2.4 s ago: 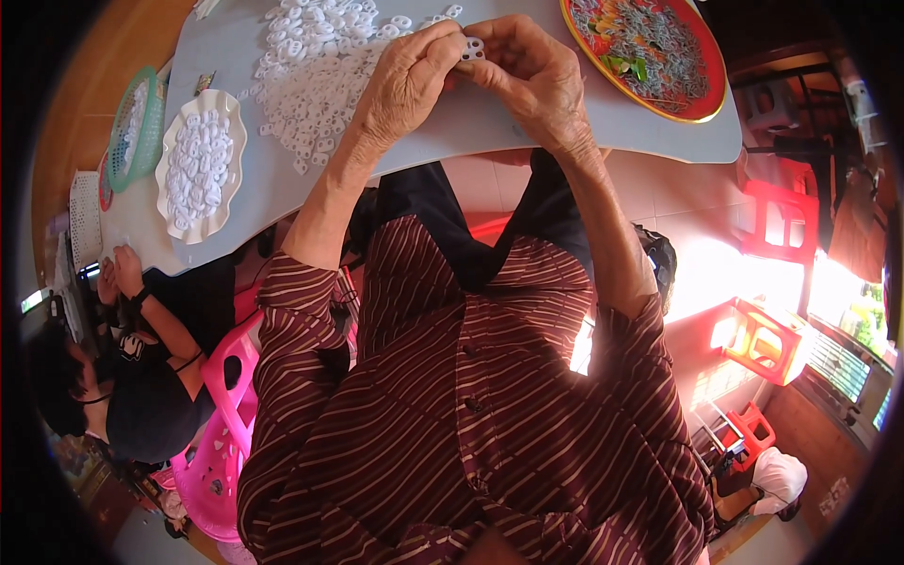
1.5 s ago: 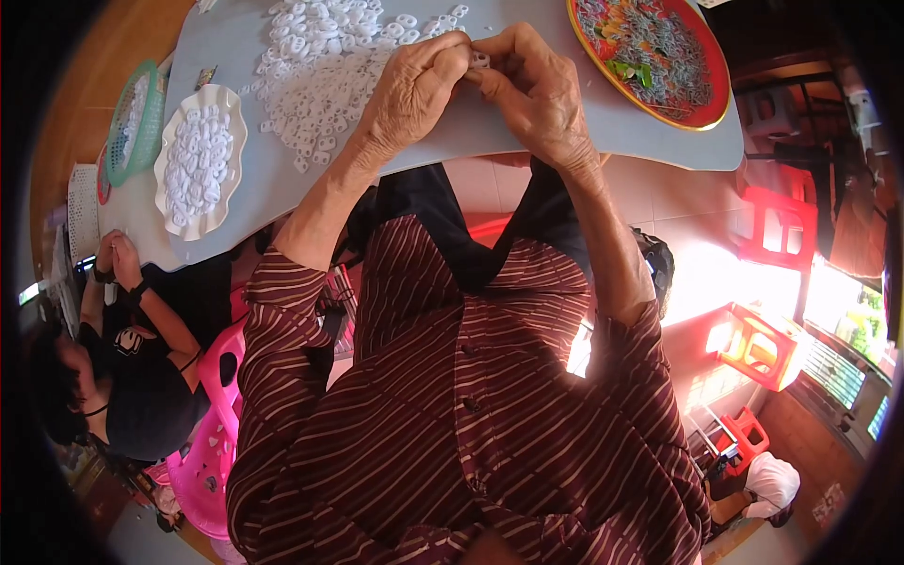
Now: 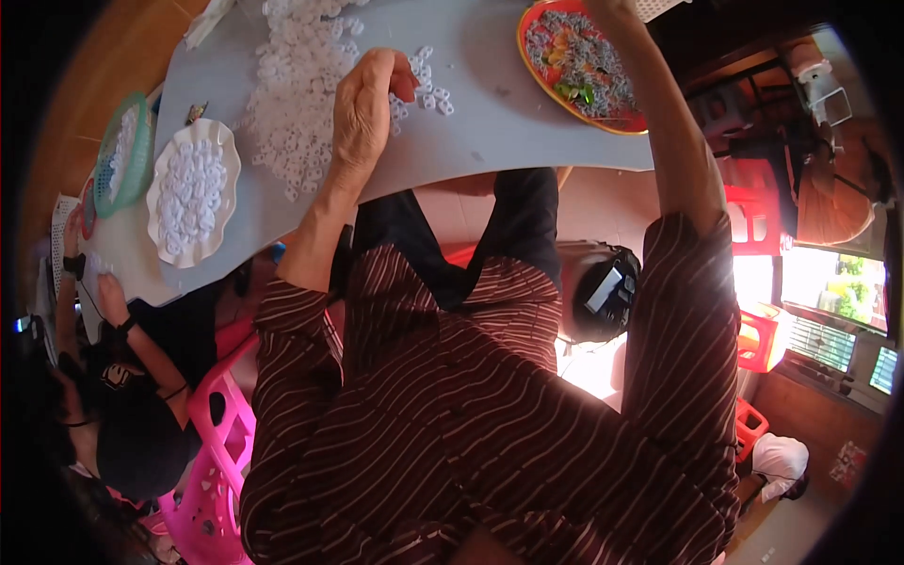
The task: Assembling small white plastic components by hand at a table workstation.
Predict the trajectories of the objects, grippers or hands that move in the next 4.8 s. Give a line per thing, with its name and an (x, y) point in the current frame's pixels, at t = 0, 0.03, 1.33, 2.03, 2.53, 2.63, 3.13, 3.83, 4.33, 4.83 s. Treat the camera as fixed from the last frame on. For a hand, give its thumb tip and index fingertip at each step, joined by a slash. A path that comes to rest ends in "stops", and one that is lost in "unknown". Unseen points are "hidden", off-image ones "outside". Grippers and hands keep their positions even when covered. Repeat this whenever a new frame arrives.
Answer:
white plastic ring-shaped component: hidden hidden hidden hidden (424, 104) (425, 102) (417, 96) (411, 117) (421, 118) (432, 120)
left hand: (374, 55)/(400, 79) (374, 54)/(400, 77) (418, 111)/(428, 95) (415, 115)/(426, 102) (414, 113)/(417, 99) (414, 108)/(420, 90) (414, 100)/(415, 97) (408, 122)/(411, 123) (415, 122)/(415, 123) (430, 120)/(426, 125)
right hand: outside outside (472, 109)/(465, 105) (448, 102)/(446, 101) (445, 107)/(435, 101) (445, 102)/(434, 97) (436, 96)/(427, 97) (463, 115)/(466, 113) (447, 116)/(447, 108) (444, 110)/(437, 96)

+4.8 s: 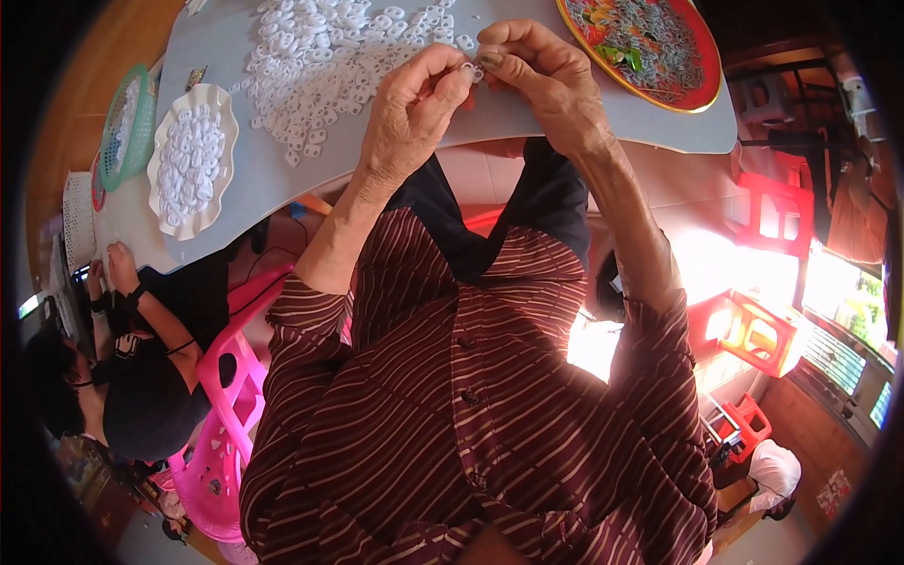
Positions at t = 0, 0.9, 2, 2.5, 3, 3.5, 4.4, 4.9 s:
white plastic ring-shaped component: (472, 71) (480, 81) (470, 70) (489, 57) (481, 60) (488, 44) (484, 51) (484, 43)
small white plastic cover piece: hidden hidden hidden hidden hidden (477, 40) (455, 2) (479, 26)
left hand: (470, 70)/(465, 75) (477, 81)/(472, 86) (468, 78)/(464, 80) (414, 27)/(418, 15) (398, 7)/(387, 6) (474, 44)/(476, 39) (459, 26)/(460, 20) (470, 35)/(467, 28)
right hand: (487, 59)/(480, 43) (490, 67)/(482, 67) (476, 61)/(480, 73) (492, 57)/(490, 60) (483, 61)/(480, 64) (507, 39)/(492, 42) (488, 51)/(492, 27) (488, 51)/(489, 24)

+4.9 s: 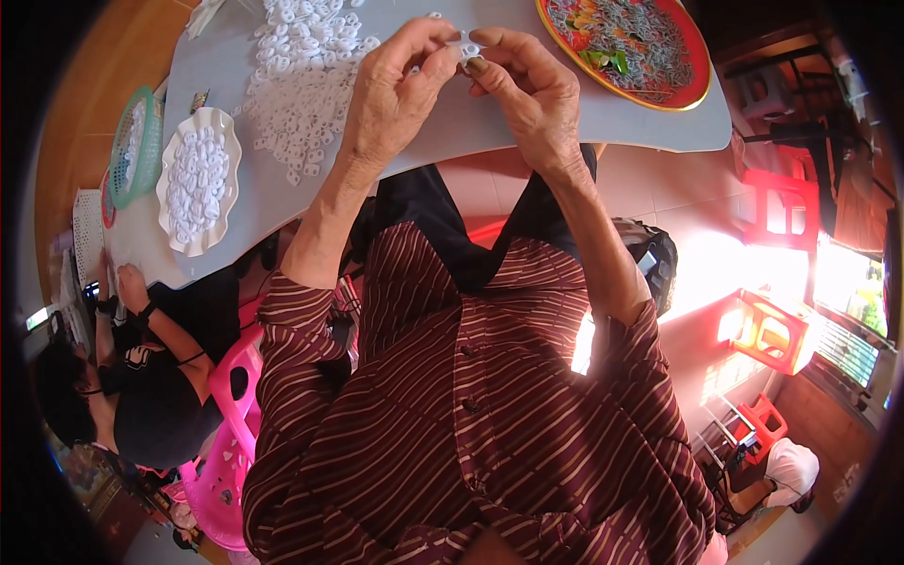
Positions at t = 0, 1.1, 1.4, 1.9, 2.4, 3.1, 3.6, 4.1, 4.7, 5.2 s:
white plastic ring-shaped component: (470, 58) (467, 58) (464, 56) (465, 58) (466, 74) (469, 86) (474, 65) hidden hidden hidden
small white plastic cover piece: (463, 41) (462, 54) (462, 52) (462, 54) (466, 71) (469, 84) (474, 63) hidden hidden hidden
left hand: (455, 51)/(452, 44) (454, 53)/(454, 57) (451, 54)/(449, 58) (455, 56)/(451, 63) (450, 62)/(450, 63) (453, 76)/(453, 78) (462, 69)/(460, 73) (425, 72)/(440, 84) (350, 73)/(380, 74) (391, 70)/(414, 82)
right hand: (474, 66)/(474, 38) (470, 71)/(469, 44) (473, 69)/(474, 44) (472, 74)/(472, 45) (459, 89)/(464, 64) (462, 94)/(474, 80) (478, 69)/(471, 62) unknown

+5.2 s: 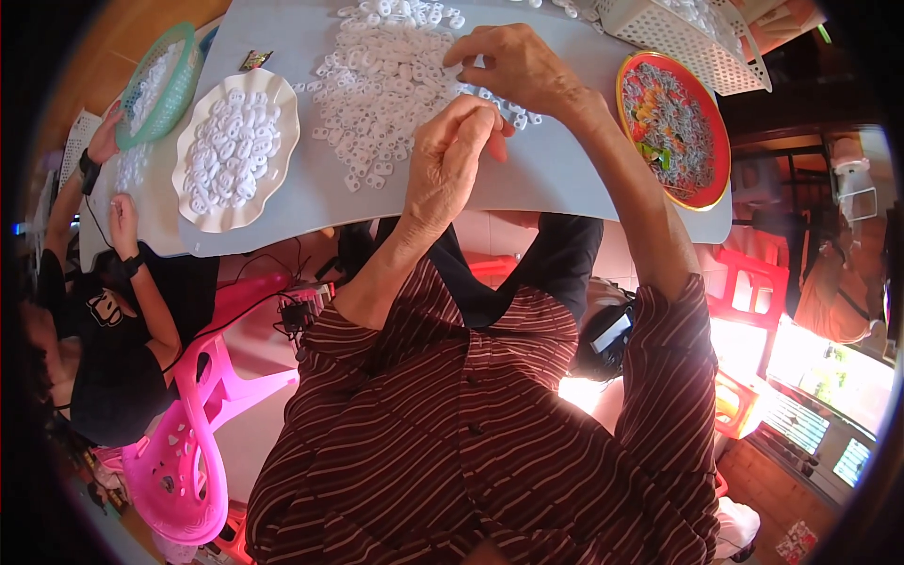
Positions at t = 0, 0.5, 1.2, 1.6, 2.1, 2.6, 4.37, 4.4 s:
white plastic oval component: hidden hidden (475, 91) (507, 92) (525, 99) (522, 98) (545, 135) (547, 136)
left hand: (487, 112)/(498, 129) (493, 115)/(502, 133) (483, 97)/(483, 91) (503, 93)/(504, 89) (516, 97)/(522, 95) (522, 104)/(521, 98) (543, 134)/(541, 136) (543, 134)/(541, 137)
right hand: (466, 64)/(454, 55) (469, 71)/(463, 63) (498, 67)/(488, 63) (528, 85)/(508, 80) (545, 94)/(532, 86) (546, 107)/(538, 107) (655, 84)/(652, 77) (652, 84)/(649, 77)

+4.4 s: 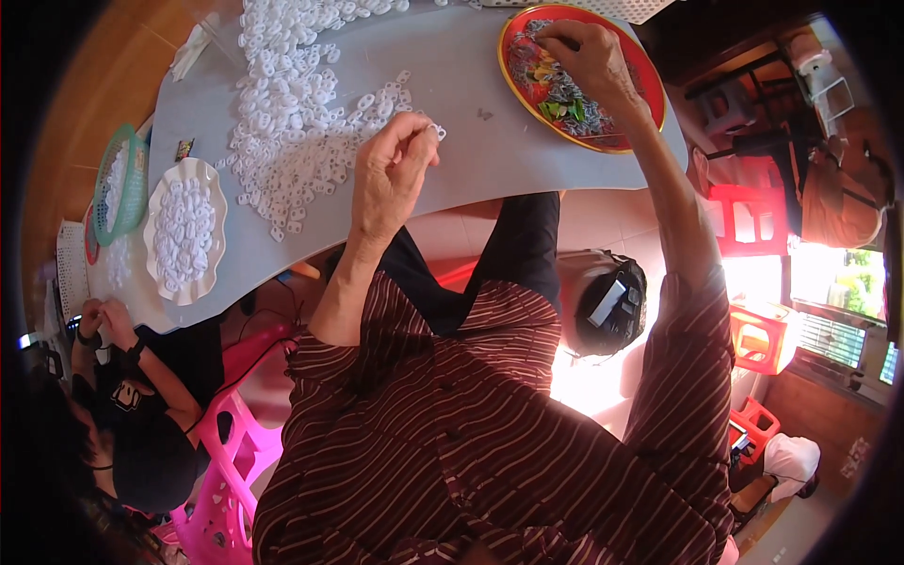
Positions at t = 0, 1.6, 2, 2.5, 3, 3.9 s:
left hand: (432, 131)/(434, 133) (447, 144)/(440, 143) stops

